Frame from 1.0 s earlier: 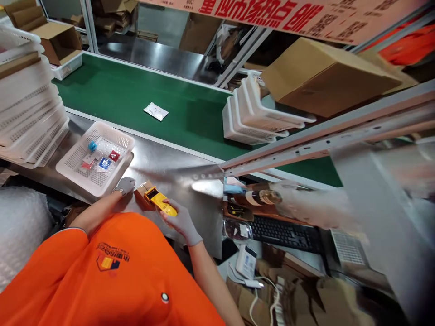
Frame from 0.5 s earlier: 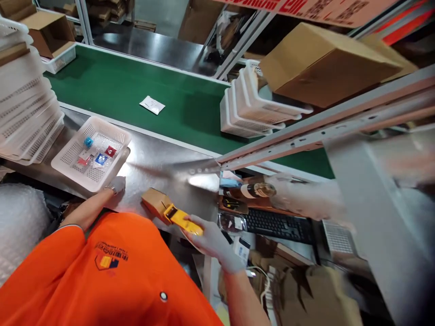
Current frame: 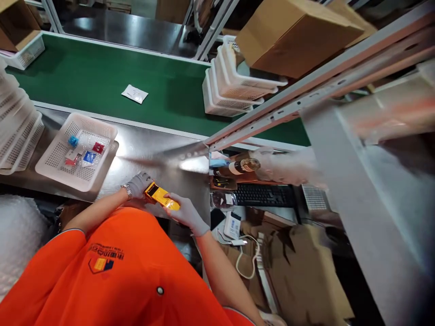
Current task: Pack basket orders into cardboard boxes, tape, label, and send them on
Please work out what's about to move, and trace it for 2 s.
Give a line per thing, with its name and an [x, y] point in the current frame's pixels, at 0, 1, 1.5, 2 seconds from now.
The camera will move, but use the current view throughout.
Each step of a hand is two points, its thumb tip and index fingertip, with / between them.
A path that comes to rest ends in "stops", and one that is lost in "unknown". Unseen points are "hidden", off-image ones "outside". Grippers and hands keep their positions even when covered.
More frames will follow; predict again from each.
yellow tape dispenser: [162, 197] [183, 182] stops
small brown cardboard box: [135, 185] [145, 183] [139, 182] [119, 172]
right hand: [164, 208]/[162, 199] [158, 173]/[154, 174] [152, 175]/[148, 173] [113, 156]/[114, 147]

